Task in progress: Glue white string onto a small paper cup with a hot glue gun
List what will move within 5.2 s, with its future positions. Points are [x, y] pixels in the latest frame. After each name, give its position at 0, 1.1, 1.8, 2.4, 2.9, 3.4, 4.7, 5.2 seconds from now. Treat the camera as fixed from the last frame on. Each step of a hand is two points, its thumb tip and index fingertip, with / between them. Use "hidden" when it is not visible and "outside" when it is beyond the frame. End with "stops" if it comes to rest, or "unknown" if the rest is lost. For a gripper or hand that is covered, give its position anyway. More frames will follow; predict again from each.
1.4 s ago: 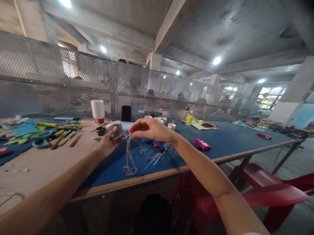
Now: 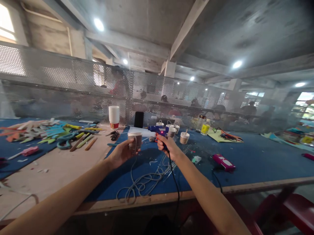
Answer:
blue hot glue gun: [160, 131] [154, 144] stops
left hand: [135, 141]/[140, 139] [139, 147]/[140, 144] [137, 148]/[140, 144] stops
right hand: [159, 135]/[158, 139] [150, 150]/[150, 146] [150, 150]/[151, 148] [150, 150]/[152, 147] [150, 150]/[153, 148] [151, 149]/[153, 147] [152, 148]/[155, 146] [153, 147]/[154, 145]

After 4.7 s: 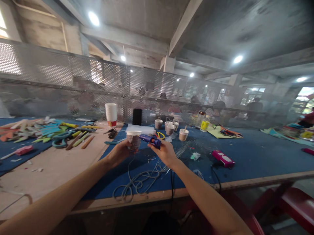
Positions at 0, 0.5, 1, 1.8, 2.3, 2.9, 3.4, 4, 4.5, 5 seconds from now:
blue hot glue gun: [152, 141] [152, 140] [158, 133] [159, 143] [163, 148] stops
right hand: [149, 145]/[152, 144] [150, 145]/[152, 142] [155, 138]/[158, 140] [159, 146]/[166, 152] [135, 146]/[139, 144] [142, 143]/[144, 141] [145, 137]/[146, 139] stops

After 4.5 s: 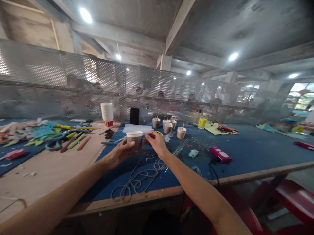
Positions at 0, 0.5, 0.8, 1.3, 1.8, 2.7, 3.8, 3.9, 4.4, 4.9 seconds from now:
blue hot glue gun: [161, 147] [161, 147] [161, 147] [161, 147] [161, 147] [161, 147] [160, 130] [160, 129] [154, 134] [151, 139]
right hand: [144, 134]/[146, 137] [144, 134]/[146, 138] [144, 134]/[146, 137] [143, 137]/[145, 138] [143, 136]/[146, 138] [132, 153]/[131, 149] [161, 133]/[161, 136] [161, 134]/[160, 135] [151, 140]/[151, 144] [148, 145]/[149, 140]

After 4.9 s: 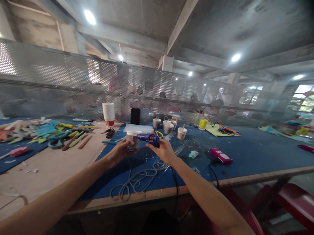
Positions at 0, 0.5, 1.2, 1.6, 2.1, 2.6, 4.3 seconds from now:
blue hot glue gun: [150, 139] [149, 140] [150, 139] [150, 139] [150, 139] [151, 138] [159, 137]
right hand: [147, 145]/[148, 140] [147, 145]/[149, 140] [148, 145]/[150, 141] [148, 145]/[150, 141] [149, 144]/[151, 140] [149, 143]/[151, 138] [159, 138]/[162, 143]

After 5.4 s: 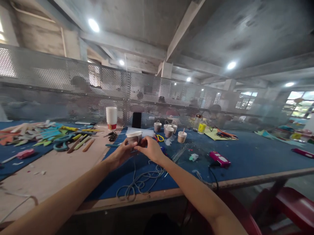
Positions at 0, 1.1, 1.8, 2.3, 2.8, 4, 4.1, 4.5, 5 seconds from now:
left hand: [139, 143]/[139, 138] [140, 144]/[143, 137] [141, 144]/[144, 138] [141, 145]/[144, 139] [140, 146]/[143, 139] [144, 147]/[144, 141] [144, 147]/[144, 141] [141, 145]/[144, 142] [138, 143]/[141, 141]
right hand: [134, 148]/[140, 145] [148, 137]/[148, 138] [148, 137]/[149, 139] [148, 137]/[149, 139] [148, 137]/[149, 139] [146, 138]/[147, 141] [146, 138]/[148, 141] [145, 141]/[147, 140] [151, 140]/[152, 141]

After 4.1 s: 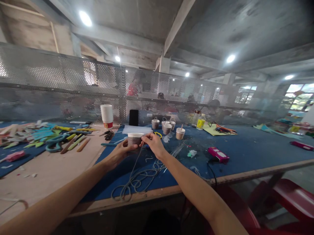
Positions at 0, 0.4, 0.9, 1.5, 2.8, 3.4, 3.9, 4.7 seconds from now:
blue hot glue gun: [149, 147] [149, 147] [149, 147] [154, 147] [153, 139] stops
left hand: [139, 145]/[140, 139] [136, 143]/[140, 140] [134, 142]/[137, 139] [131, 141]/[136, 138] [134, 142]/[138, 140] stops
right hand: [142, 136]/[143, 138] [140, 139]/[143, 138] [147, 138]/[148, 139] [156, 148]/[166, 152] [148, 145]/[150, 145] [148, 146]/[149, 141] stops

